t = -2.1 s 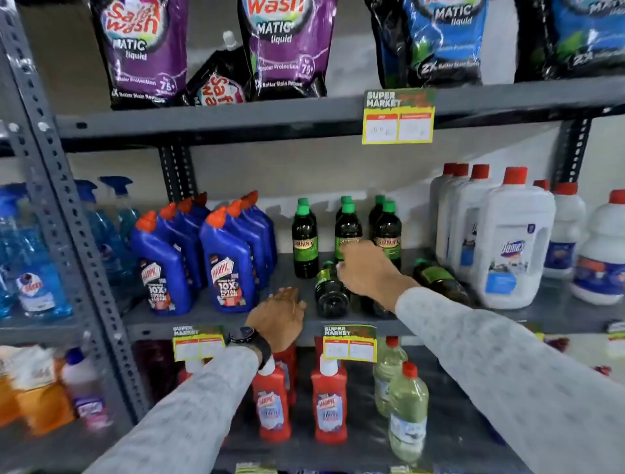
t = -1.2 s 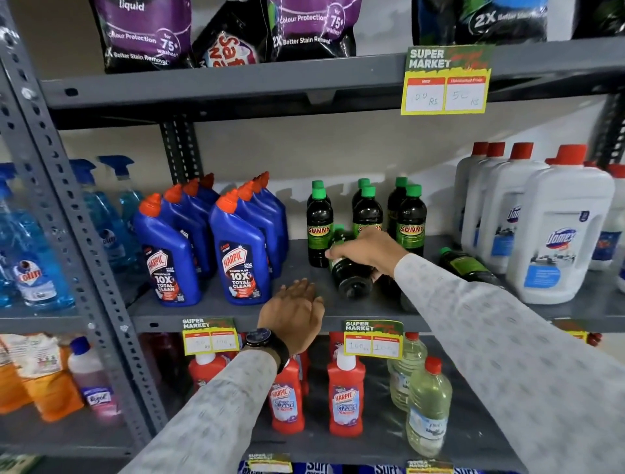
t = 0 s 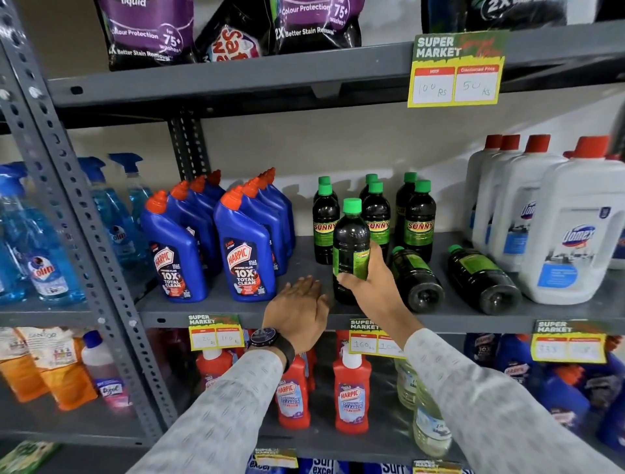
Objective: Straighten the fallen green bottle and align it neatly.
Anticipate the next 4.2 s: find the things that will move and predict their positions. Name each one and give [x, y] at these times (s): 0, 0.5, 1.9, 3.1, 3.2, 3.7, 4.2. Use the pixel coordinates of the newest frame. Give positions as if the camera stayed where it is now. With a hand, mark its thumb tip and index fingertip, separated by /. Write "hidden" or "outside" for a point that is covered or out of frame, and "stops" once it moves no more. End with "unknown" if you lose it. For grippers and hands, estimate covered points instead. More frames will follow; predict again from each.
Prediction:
dark Sunny bottle with green cap: [415, 279] [415, 279] hidden [406, 249] stops
right hand: [338, 276]/[356, 240] [336, 280]/[351, 245] [375, 238]/[394, 214] [382, 261]/[417, 242] [380, 264]/[415, 244] [386, 275]/[405, 251] [385, 280]/[402, 251]

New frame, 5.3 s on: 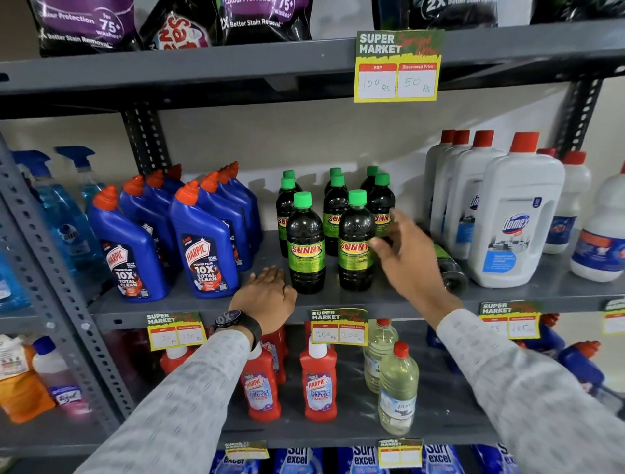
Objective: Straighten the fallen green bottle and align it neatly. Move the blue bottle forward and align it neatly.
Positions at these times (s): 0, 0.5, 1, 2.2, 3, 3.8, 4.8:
dark Sunny bottle with green cap: [447, 269] [426, 270] [419, 212] [407, 240] stops
left hand: [286, 285]/[280, 268] [287, 285]/[280, 268] [287, 285]/[281, 268] [287, 285]/[281, 267] [286, 283]/[282, 266] [131, 291]/[90, 258] [164, 283]/[93, 251]
right hand: [371, 243]/[391, 212] [401, 266]/[425, 254] [397, 223]/[430, 208] [391, 266]/[410, 231] [383, 265]/[410, 234] [186, 281]/[228, 232] [184, 282]/[239, 240]

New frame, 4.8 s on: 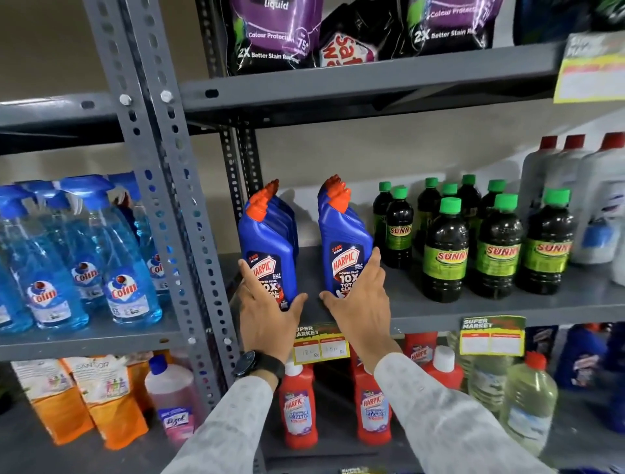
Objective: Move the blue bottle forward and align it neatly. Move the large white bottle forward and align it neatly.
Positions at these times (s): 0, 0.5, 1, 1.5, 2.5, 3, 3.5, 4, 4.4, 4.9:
dark Sunny bottle with green cap: [445, 252] [445, 252] [444, 249] [425, 254] stops
dark Sunny bottle with green cap: [498, 249] [498, 249] [491, 246] [481, 248] [494, 249] [484, 250] stops
blue Harpic bottle: [267, 254] [264, 272] stops
large white Domex bottle: [620, 239] [620, 239] [620, 239] [620, 239] [620, 239] [620, 239] [620, 239] outside [614, 219] [619, 218]
left hand: [306, 294]/[240, 263] [403, 287]/[388, 261] [469, 284]/[423, 250] [451, 285]/[411, 250] [522, 287]/[460, 250] [512, 284]/[466, 252] [518, 278]/[475, 251] outside/[611, 236] outside/[616, 243] outside/[605, 238]
right hand: [321, 292]/[377, 249] [451, 276]/[490, 236] [477, 284]/[506, 253] [469, 285]/[496, 250] [535, 275]/[565, 243] [533, 278]/[547, 245] [556, 277]/[584, 238] outside outside outside

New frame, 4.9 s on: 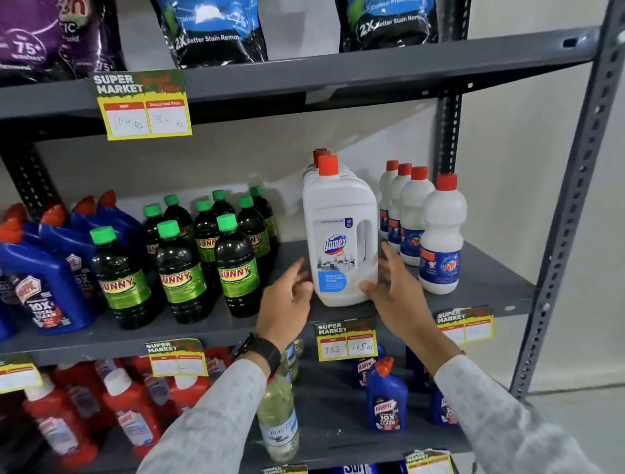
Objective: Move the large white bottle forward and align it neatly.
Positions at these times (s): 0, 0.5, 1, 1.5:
left hand: [307, 286]/[301, 258] [311, 294]/[305, 282] stops
right hand: [364, 283]/[383, 244] [421, 274]/[462, 246] [419, 276]/[453, 254] [419, 276]/[451, 257]

